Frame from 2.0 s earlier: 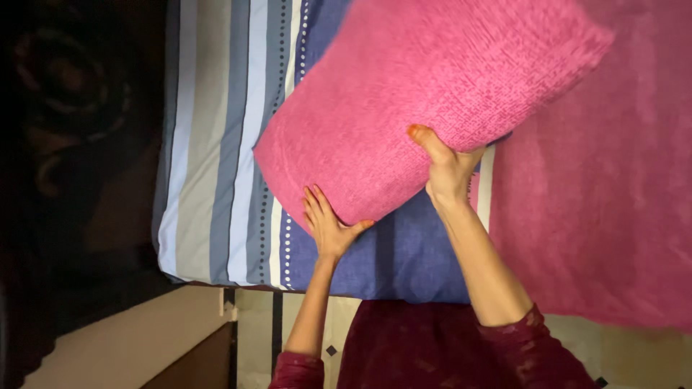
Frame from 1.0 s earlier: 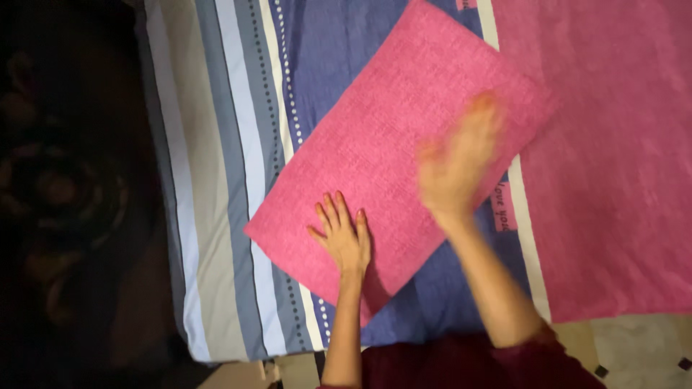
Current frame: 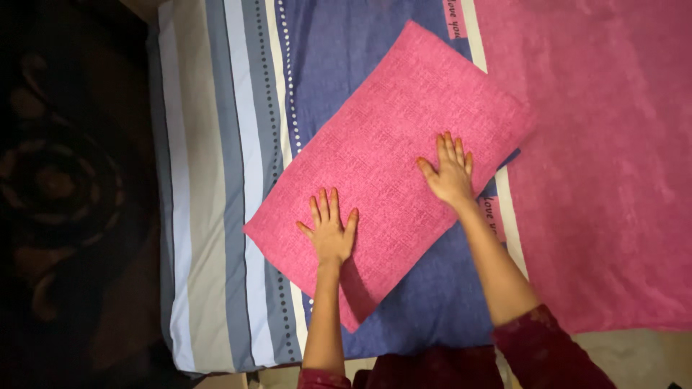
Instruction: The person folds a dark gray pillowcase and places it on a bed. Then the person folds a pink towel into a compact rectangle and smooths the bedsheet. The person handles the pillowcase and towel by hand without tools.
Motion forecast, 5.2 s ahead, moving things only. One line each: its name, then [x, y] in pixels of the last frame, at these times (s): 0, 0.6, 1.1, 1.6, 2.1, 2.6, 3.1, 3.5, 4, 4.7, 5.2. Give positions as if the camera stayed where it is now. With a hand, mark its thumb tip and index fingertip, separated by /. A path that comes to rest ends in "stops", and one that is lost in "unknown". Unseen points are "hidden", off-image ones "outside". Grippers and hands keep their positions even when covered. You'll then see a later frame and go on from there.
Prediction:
left hand: [356, 212]/[333, 189] [357, 207]/[335, 183] [352, 200]/[330, 176] [348, 186]/[318, 167] [353, 184]/[326, 161] [350, 184]/[327, 164] [352, 184]/[329, 160] [347, 180]/[323, 157] [345, 182]/[321, 164] outside outside
right hand: [419, 162]/[442, 135] [389, 187]/[398, 153] [423, 123]/[459, 91] [357, 153]/[377, 117] [380, 193]/[395, 158] [406, 186]/[417, 213] [426, 146]/[430, 158] [456, 166]/[457, 166] [498, 259]/[502, 253] outside outside

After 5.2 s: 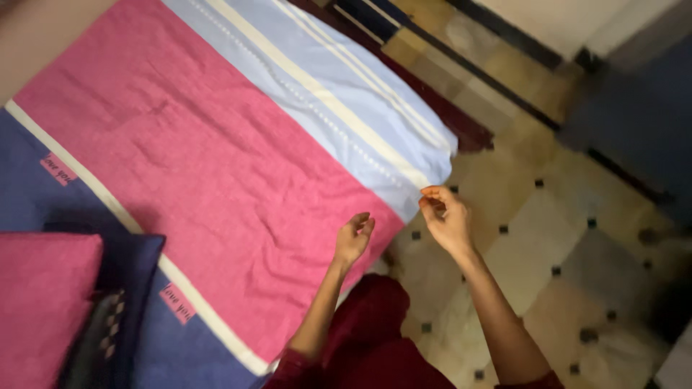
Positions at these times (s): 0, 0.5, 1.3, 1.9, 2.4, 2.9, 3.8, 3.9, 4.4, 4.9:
left hand: [371, 219]/[368, 213] [383, 160]/[372, 163] [434, 137]/[433, 138] [435, 115]/[434, 116] [367, 145]/[361, 140] [192, 202]/[187, 198] [97, 155]/[97, 155] [97, 146]/[94, 145] [118, 157]/[114, 155] [132, 154]/[115, 147]
right hand: [424, 201]/[425, 193] [405, 122]/[405, 114] [373, 90]/[376, 90] [366, 85]/[369, 81] [368, 98]/[365, 88] [264, 180]/[261, 164] [199, 172]/[200, 155] [191, 170]/[191, 151] [96, 135]/[91, 117] [113, 136]/[111, 113]

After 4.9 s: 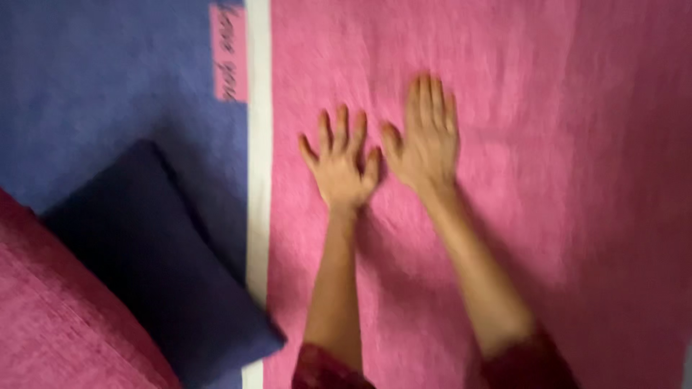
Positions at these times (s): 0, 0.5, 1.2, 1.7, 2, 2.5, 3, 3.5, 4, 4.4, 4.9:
left hand: [374, 152]/[357, 117] [364, 155]/[346, 118] [365, 162]/[339, 126] [376, 156]/[359, 123] [374, 155]/[363, 119] [373, 157]/[347, 119] [381, 157]/[333, 114] [362, 150]/[333, 109] [353, 144]/[354, 106] [363, 143]/[351, 105] [432, 195]/[411, 159]
right hand: [379, 115]/[415, 65] [352, 122]/[368, 71] [335, 59]/[355, 13] [416, 88]/[445, 42] [420, 113]/[414, 128] [475, 110]/[464, 131] [361, 46]/[363, 75] [346, 10]/[344, 38] [428, 100]/[416, 127] [582, 138]/[565, 145] [527, 193]/[567, 175]

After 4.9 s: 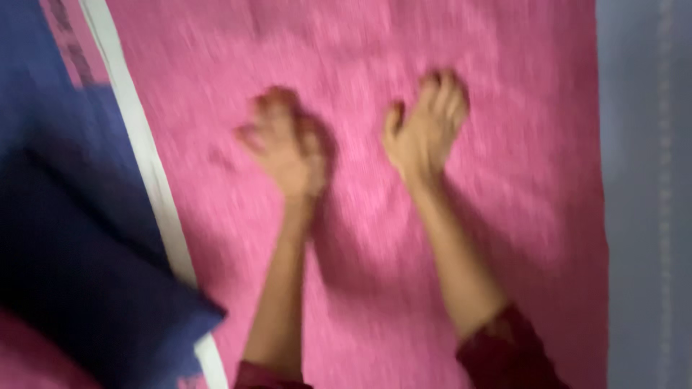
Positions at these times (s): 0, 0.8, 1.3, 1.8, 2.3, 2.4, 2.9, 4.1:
left hand: [309, 126]/[278, 94] [633, 331]/[638, 280] [661, 372]/outside [669, 368]/[690, 333] [466, 277]/[456, 244] [400, 252]/[381, 227] [279, 148]/[251, 120] [289, 198]/[271, 166]
right hand: [397, 104]/[423, 77] outside outside outside [602, 287]/[599, 287] [529, 293]/[536, 284] [397, 263]/[418, 227] [220, 80]/[225, 30]

